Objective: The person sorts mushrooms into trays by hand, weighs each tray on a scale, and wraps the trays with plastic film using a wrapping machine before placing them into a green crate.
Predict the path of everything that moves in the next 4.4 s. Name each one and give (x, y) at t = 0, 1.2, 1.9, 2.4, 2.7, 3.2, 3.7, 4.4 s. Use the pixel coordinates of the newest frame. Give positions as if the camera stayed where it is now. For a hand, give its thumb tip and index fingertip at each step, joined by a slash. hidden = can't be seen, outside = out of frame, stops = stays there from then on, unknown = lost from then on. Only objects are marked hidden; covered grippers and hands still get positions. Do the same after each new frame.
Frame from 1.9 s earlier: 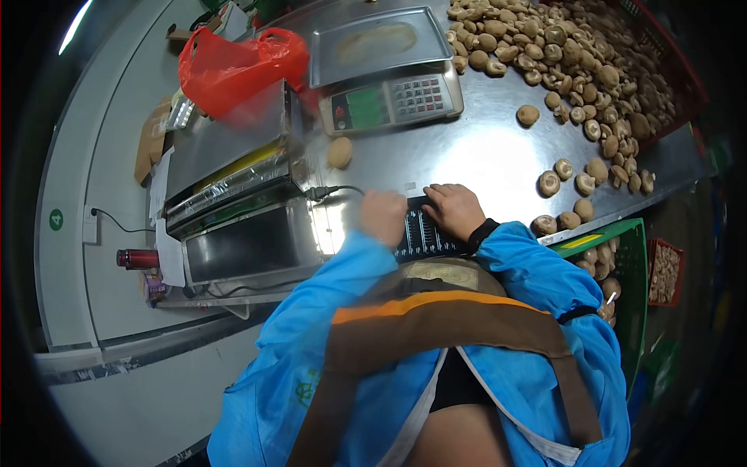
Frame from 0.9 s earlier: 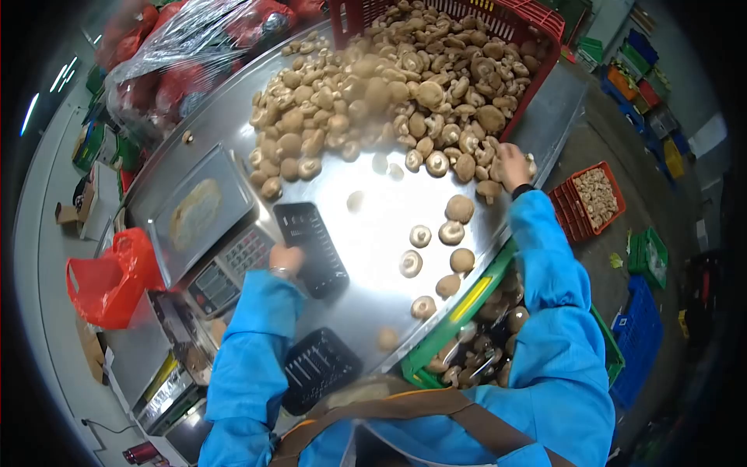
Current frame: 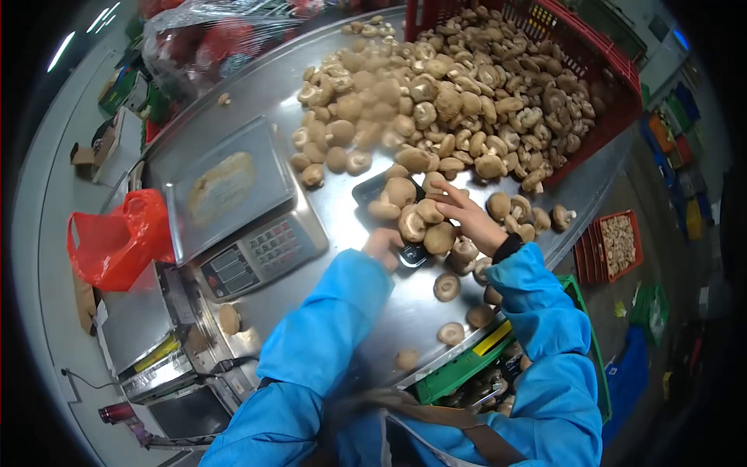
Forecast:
black plastic tray: (394, 219) (163, 241) (176, 243) (176, 243) (176, 243) (221, 222) (241, 220) (225, 219)
large brown mushroom: (439, 238) (259, 173) (272, 173) (263, 186) (267, 199) (270, 210) (292, 203) (262, 194)
left hand: (399, 242)/(411, 223) (228, 222)/(230, 217) (191, 268)/(190, 261) (235, 246)/(218, 225) (205, 227)/(205, 222) (237, 231)/(205, 198) (174, 230)/(182, 229) (207, 235)/(194, 209)
right hand: (439, 210)/(433, 184) (247, 183)/(242, 162) (307, 187)/(318, 186) (256, 191)/(252, 163) (268, 200)/(259, 181) (260, 224)/(252, 181) (362, 208)/(351, 197) (238, 244)/(211, 221)

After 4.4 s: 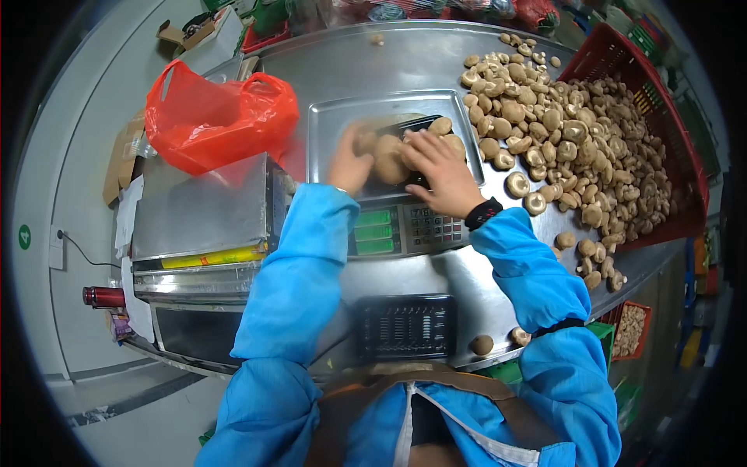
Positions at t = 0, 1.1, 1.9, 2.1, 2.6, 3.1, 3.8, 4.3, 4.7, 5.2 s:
round brown mushroom: hidden (534, 295) (533, 294) (531, 272) stops
small pale mushroom: hidden (533, 203) (533, 203) (533, 203) (533, 203) (446, 115) (406, 135) (407, 137) hidden hidden
left hand: (369, 156)/(362, 124) (351, 175)/(347, 166) (354, 204)/(353, 192) (349, 207)/(349, 196) (355, 208)/(355, 196) (364, 156)/(345, 133) (362, 147)/(361, 139) (354, 150)/(351, 142) (417, 181)/(379, 127) (420, 191)/(393, 132)
right hand: (414, 182)/(406, 146) (539, 223)/(545, 206) (531, 311)/(536, 279) (526, 285)/(537, 265) (545, 221)/(546, 217) (447, 122)/(447, 100) (407, 133)/(399, 124) (426, 114)/(422, 101) (434, 190)/(405, 130) (433, 164)/(406, 128)

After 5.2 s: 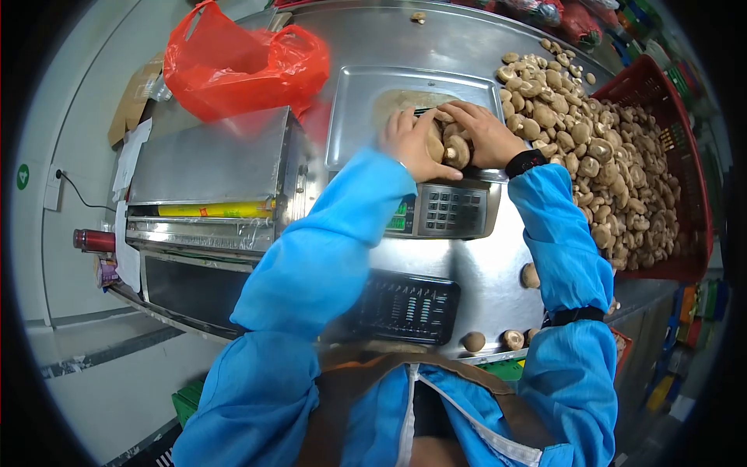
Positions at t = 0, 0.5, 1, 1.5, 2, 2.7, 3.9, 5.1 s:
black plastic tray: (449, 142) (449, 141) (447, 142) (456, 145) (225, 152) (178, 171) stops
black plastic tray: hidden hidden hidden hidden hidden (306, 336) (428, 341) (408, 419)
black plastic tray: hidden hidden hidden hidden hidden hidden (416, 290) (411, 353)
left hand: (445, 174)/(429, 109) (439, 167)/(424, 110) (415, 112)/(388, 105) (441, 130)/(409, 115) (207, 139)/(198, 123) (267, 271)/(275, 235) (393, 297)/(395, 262) (444, 389)/(464, 321)
right hand: (463, 150)/(443, 107) (453, 127)/(447, 112) (510, 110)/(510, 100) (482, 158)/(484, 108) (246, 154)/(281, 107) (386, 253)/(397, 234) (454, 297)/(453, 290) (427, 388)/(425, 367)

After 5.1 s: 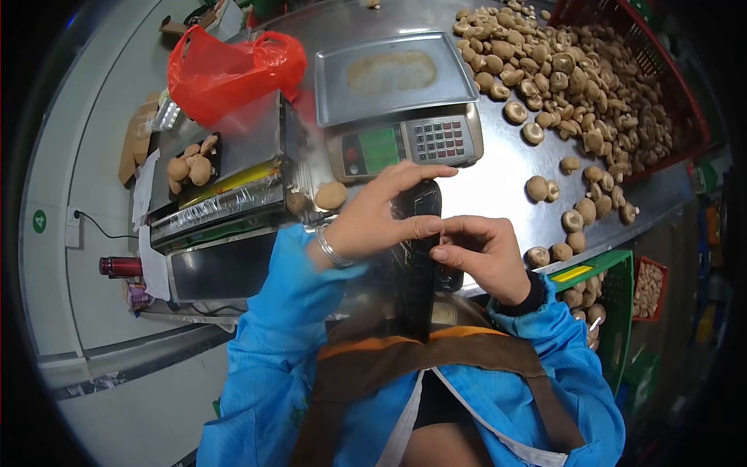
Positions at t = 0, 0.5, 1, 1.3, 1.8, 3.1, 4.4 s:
black plastic tray: (411, 257) (400, 257) (402, 260) (403, 258) (427, 235) (543, 179) (395, 82)
black plastic tray: (425, 257) (423, 257) (425, 258) (426, 256) (426, 78) (462, 51) (568, 48)
left hand: (447, 235)/(448, 173) (434, 239)/(436, 177) (435, 242)/(437, 180) (428, 237)/(436, 181) (395, 219)/(407, 189) (527, 191)/(537, 184) (400, 107)/(410, 109)
right hand: (435, 252)/(429, 234) (436, 239)/(425, 239) (437, 240)/(427, 237) (436, 238)/(428, 230) (521, 91)/(533, 83) (567, 193)/(563, 150) (575, 83)/(569, 82)

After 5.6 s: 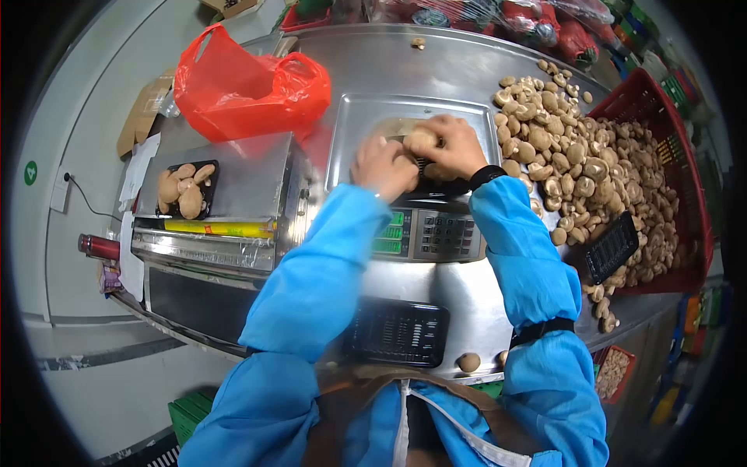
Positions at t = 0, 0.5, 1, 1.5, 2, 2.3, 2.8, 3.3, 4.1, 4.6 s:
round brown mushroom: hidden (581, 271) (569, 274) (503, 182) (421, 161) (421, 161) (421, 161) (421, 161) hidden hidden
round brown mushroom: (468, 362) (468, 362) (468, 362) (468, 362) (468, 362) (468, 362) (488, 334) (448, 161) (418, 159) (428, 164)
left hand: (412, 165)/(401, 149) (375, 161)/(357, 135) (349, 235)/(341, 219) (370, 183)/(355, 159) (337, 199)/(335, 188) (329, 225)/(330, 216) (358, 220)/(350, 205) (390, 163)/(370, 133) (413, 196)/(400, 137) (412, 187)/(393, 146)
right hand: (419, 148)/(422, 121) (506, 152)/(504, 138) (568, 279)/(584, 270) (493, 200)/(503, 167) (494, 195)/(503, 169) (502, 324)/(505, 315) (479, 342)/(484, 327) (451, 167)/(452, 147) (460, 183)/(463, 164) (465, 182)/(464, 161)

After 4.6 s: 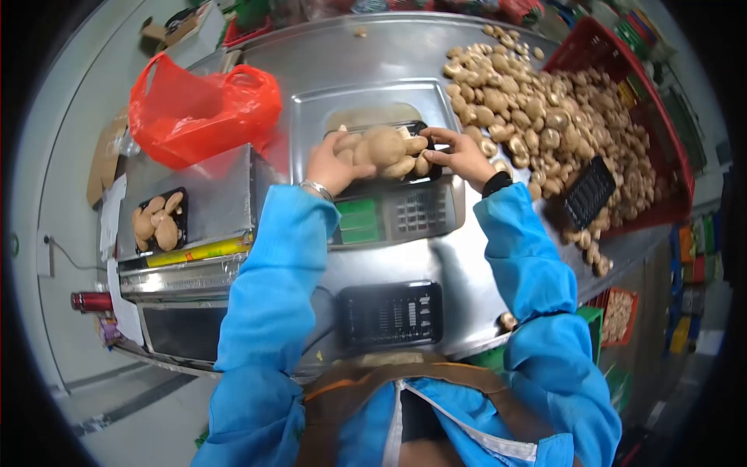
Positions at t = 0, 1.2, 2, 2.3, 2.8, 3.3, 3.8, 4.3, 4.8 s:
black plastic tray: (385, 154) (498, 288) stops
black plastic tray: (588, 193) (586, 190) (487, 217) (509, 199) (520, 212) (487, 170) (385, 149) (377, 151) (377, 151)
round brown mushroom: (386, 146) (521, 292) (521, 292) (521, 292) (521, 292) (521, 292) (521, 292) (521, 292) hidden
left hand: (374, 171)/(349, 136) (399, 298)/(399, 281) (477, 217)/(473, 212) (505, 200)/(499, 196) (514, 219)/(515, 207) (486, 188)/(474, 146) (350, 164)/(324, 134) (340, 121)/(325, 115) (320, 120)/(316, 125)
right hand: (426, 156)/(421, 136) (582, 217)/(576, 218) (596, 135)/(599, 126) (572, 132)/(575, 126) (553, 203)/(548, 185) (526, 186)/(518, 164) (444, 144)/(441, 135) (526, 207)/(527, 178) (353, 161)/(348, 136)

